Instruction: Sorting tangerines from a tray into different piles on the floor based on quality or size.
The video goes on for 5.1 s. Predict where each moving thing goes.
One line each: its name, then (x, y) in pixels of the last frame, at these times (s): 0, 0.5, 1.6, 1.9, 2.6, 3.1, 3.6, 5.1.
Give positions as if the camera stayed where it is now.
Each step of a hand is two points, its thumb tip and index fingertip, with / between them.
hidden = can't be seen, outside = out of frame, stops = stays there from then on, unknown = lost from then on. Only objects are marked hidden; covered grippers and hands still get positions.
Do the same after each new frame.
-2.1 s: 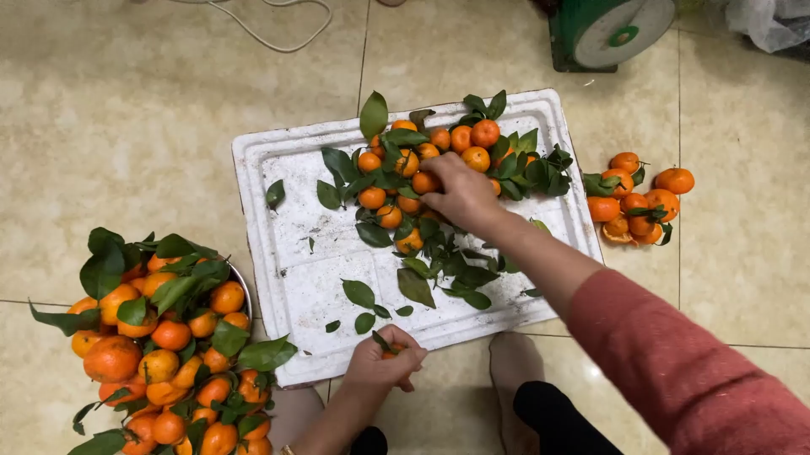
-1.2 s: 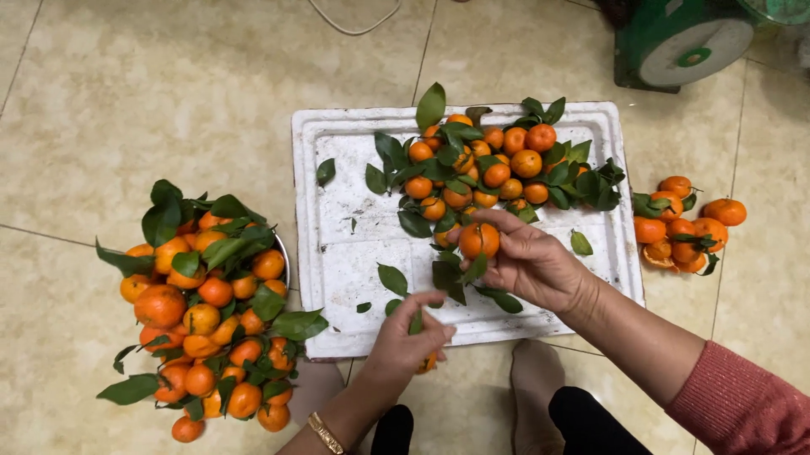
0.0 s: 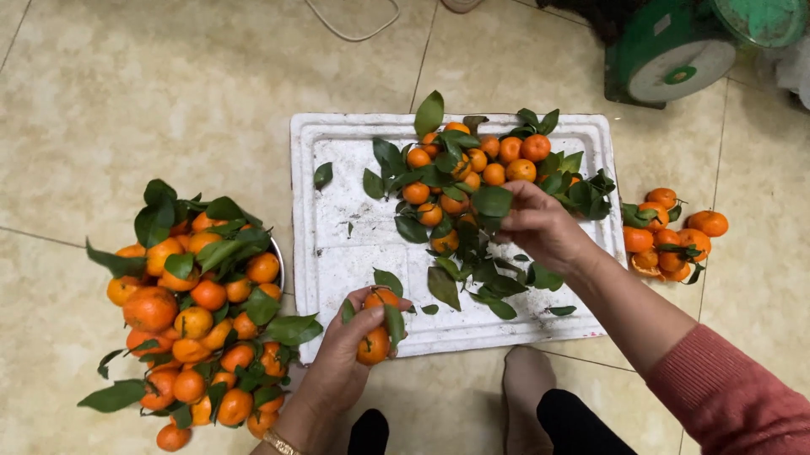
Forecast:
tangerine with stem: (372, 345) (369, 345) (323, 383) (274, 386) (163, 395) (168, 385) (194, 377) (194, 377)
leafy tangerine: (381, 303) (375, 301) (324, 339) (148, 396) (142, 356) (156, 333) stops
leafy tangerine: (496, 210) (476, 249) (365, 336) (308, 344) (175, 363) (196, 344) stops
small tangerine: hidden (470, 201) (470, 201) (470, 201) (470, 201) (465, 213) (434, 274) outside
yellowish tangerine with long leaf: hidden hidden hidden hidden hidden hidden (456, 209) (476, 220)
left hand: (377, 309)/(382, 286) (352, 296)/(384, 286) (303, 332)/(338, 323) (155, 398)/(160, 375) (195, 375)/(132, 360) (190, 393)/(107, 386) (401, 339)/(394, 285) outside
right hand: (509, 225)/(496, 194) (500, 237)/(460, 244) (428, 359)/(394, 316) (459, 332)/(432, 306) (488, 216)/(475, 197) (475, 233)/(464, 203) (454, 276)/(434, 257) (507, 206)/(494, 192)

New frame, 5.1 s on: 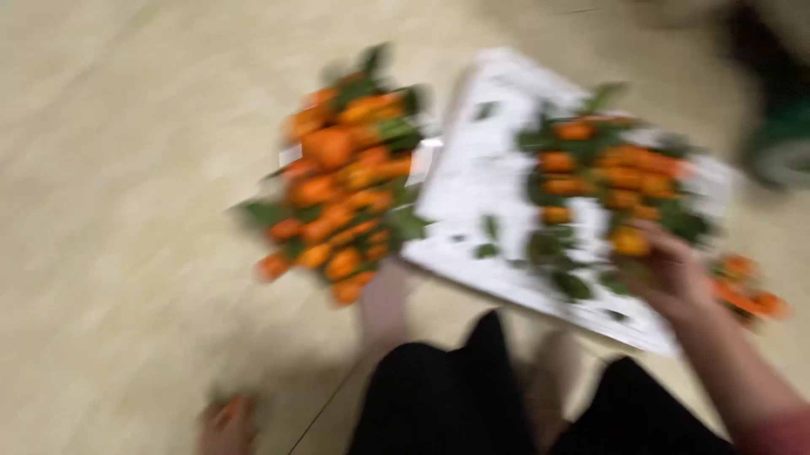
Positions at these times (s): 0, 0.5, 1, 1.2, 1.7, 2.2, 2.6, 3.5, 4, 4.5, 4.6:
small tangerine: (228, 411) (285, 340) (342, 269) stops
yellowish tangerine with long leaf: (629, 241) (682, 274) (656, 301) (574, 306) (428, 296) (310, 248) stops
tangerine with leaf: (556, 215) (556, 215) (556, 215) (556, 215) (597, 221) (621, 242) (609, 249) (606, 276) (568, 269) (389, 248) (351, 248)
right hand: (675, 243)/(664, 225) (701, 290)/(692, 250) (649, 303)/(639, 293) (590, 318)/(571, 283) (582, 236)/(603, 227) (628, 257)/(625, 230) (618, 272)/(603, 231) (623, 280)/(597, 268) (591, 315)/(577, 269) (584, 204)/(581, 185) (579, 218)/(583, 196)

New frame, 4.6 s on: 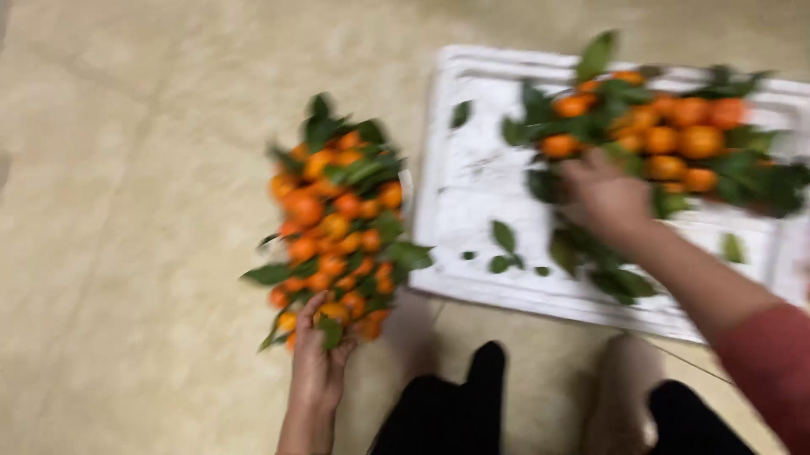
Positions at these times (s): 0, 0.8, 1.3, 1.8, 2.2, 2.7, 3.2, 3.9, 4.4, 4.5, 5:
tangerine with leaf: (333, 315) (281, 324) (324, 316) (324, 316) (324, 316) (324, 316) (324, 316) hidden hidden hidden hidden
tangerine with stem: (570, 198) (550, 220) (570, 238) (542, 247) (516, 257) (426, 293) (389, 310) (320, 313) (308, 296) (307, 298) (317, 313)
dark orange tangerine: hidden (625, 177) (625, 177) (625, 177) (625, 177) (628, 189) (622, 194) (603, 215) (531, 280) (532, 284) (537, 264)
green leaf sprig: hidden (545, 223) (583, 218) (585, 232) (609, 210) hidden hidden hidden hidden hidden hidden
left hand: (328, 323)/(325, 298) (294, 334)/(270, 312) (569, 246)/(560, 216) (516, 231)/(538, 226) (500, 242)/(510, 241) (409, 285)/(419, 274) (368, 308)/(383, 288) (317, 313)/(316, 292) (300, 298)/(301, 281) (299, 300)/(300, 282) (357, 309)/(346, 289)
right hand: (574, 205)/(572, 181) (577, 217)/(550, 199) (596, 224)/(568, 234) (609, 233)/(593, 219) (625, 229)/(624, 210) (632, 199)/(631, 180) (668, 173)/(610, 169) (616, 202)/(585, 199) (532, 272)/(511, 269) (523, 259)/(508, 279) (525, 269)/(513, 251)

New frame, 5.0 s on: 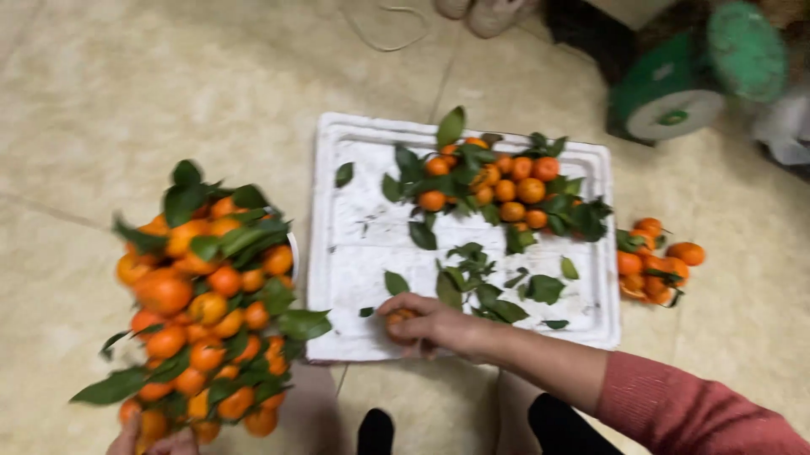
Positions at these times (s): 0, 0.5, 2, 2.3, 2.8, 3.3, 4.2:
tangerine with stem: (152, 425) (128, 447) hidden hidden hidden hidden hidden
dark orange tangerine: (401, 324) (252, 406) (180, 424) (197, 411) stops
leafy tangerine: (511, 211) hidden (498, 260) (507, 277) (499, 278) (429, 294) (352, 324)
small leafy tangerine: hidden hidden (521, 242) (521, 242) (521, 242) (528, 246) (532, 261)
left hand: (212, 404)/(197, 380) (233, 387)/(258, 379) (211, 425)/(195, 387) (435, 329)/(417, 286) (474, 289)/(482, 254) (412, 299)/(423, 280) (347, 330)/(350, 311)
right hand: (391, 329)/(380, 311) (466, 248)/(467, 212) (492, 289)/(474, 244) (482, 314)/(478, 248) (539, 308)/(538, 257) (529, 260)/(528, 242) (534, 277)/(521, 252)

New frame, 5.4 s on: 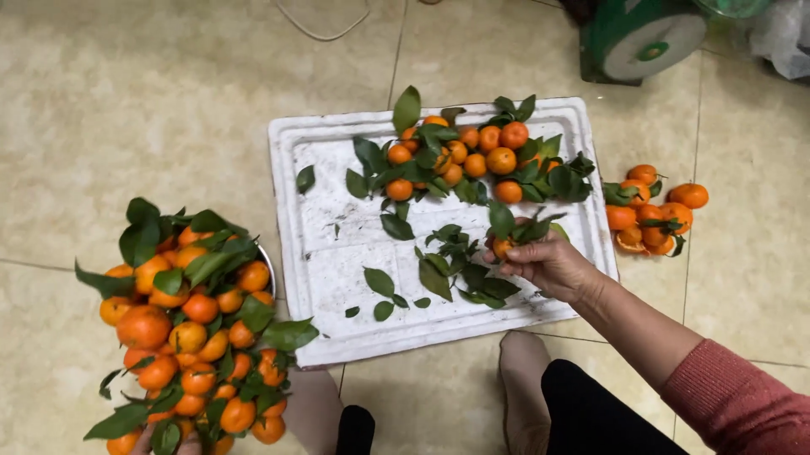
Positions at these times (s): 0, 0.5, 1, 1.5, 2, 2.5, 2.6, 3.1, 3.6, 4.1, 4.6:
small leafy tangerine: (502, 248) (527, 251) (481, 294) (240, 411) outside hidden hidden hidden hidden hidden hidden
leafy tangerine: (475, 166) (475, 166) (475, 166) (459, 172) (436, 174) (409, 203) (407, 218) (395, 253) (350, 296) (340, 326) (344, 348)
small tangerine: hidden hidden hidden hidden hidden hidden hidden (400, 179) (400, 179) (434, 178) (406, 203)
right hand: (511, 253)/(503, 227) (544, 227)/(516, 244) (479, 307)/(465, 283) (460, 200)/(451, 168) (429, 195)/(425, 159) (406, 201)/(390, 189) (405, 208)/(386, 199) (406, 257)/(372, 214) (426, 244)/(416, 190) (438, 196)/(430, 172) (416, 219)/(415, 194)

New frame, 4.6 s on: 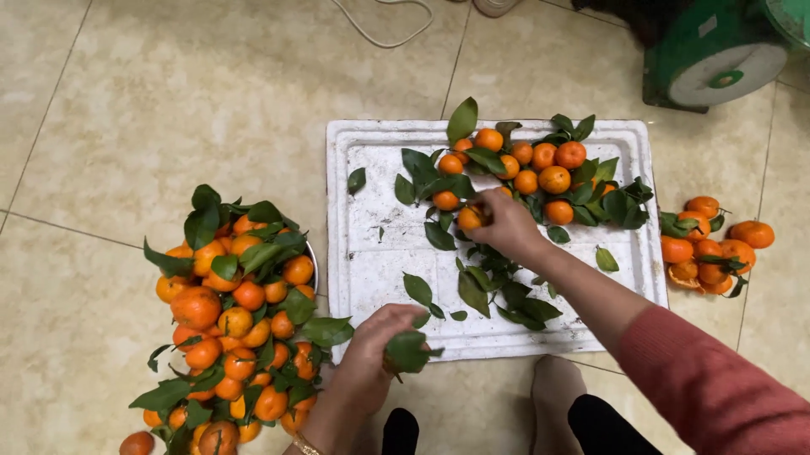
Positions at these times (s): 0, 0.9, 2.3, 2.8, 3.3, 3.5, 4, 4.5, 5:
leafy tangerine: (395, 355) (393, 363) (375, 367) (374, 373) (374, 378) (364, 376) (165, 453) hidden hidden
small tangerine: (471, 219) (391, 317) (386, 333) (403, 358) (393, 351) (378, 348) (159, 407) hidden hidden
tangerine with leaf: (444, 200) (444, 200) (445, 254) (413, 328) (397, 326) (384, 323) (148, 399) (155, 405) (189, 379)
small tangerine: (502, 193) (502, 193) (502, 193) (502, 193) (477, 210) (463, 227) (408, 257) (237, 380) (327, 369)
left hand: (403, 318)/(421, 312) (400, 310)/(413, 293) (392, 322)/(405, 313) (405, 334)/(421, 323) (379, 323)/(408, 324) (364, 324)/(392, 315) (112, 414)/(158, 377) (158, 393)/(145, 400) (215, 369)/(157, 373)
right hand: (473, 235)/(473, 209) (433, 312)/(413, 285) (459, 241)/(437, 236) (433, 341)/(403, 305) (476, 219)/(469, 201) (476, 214)/(457, 207) (418, 260)/(400, 244) (259, 378)/(257, 350) (349, 333)/(340, 329)

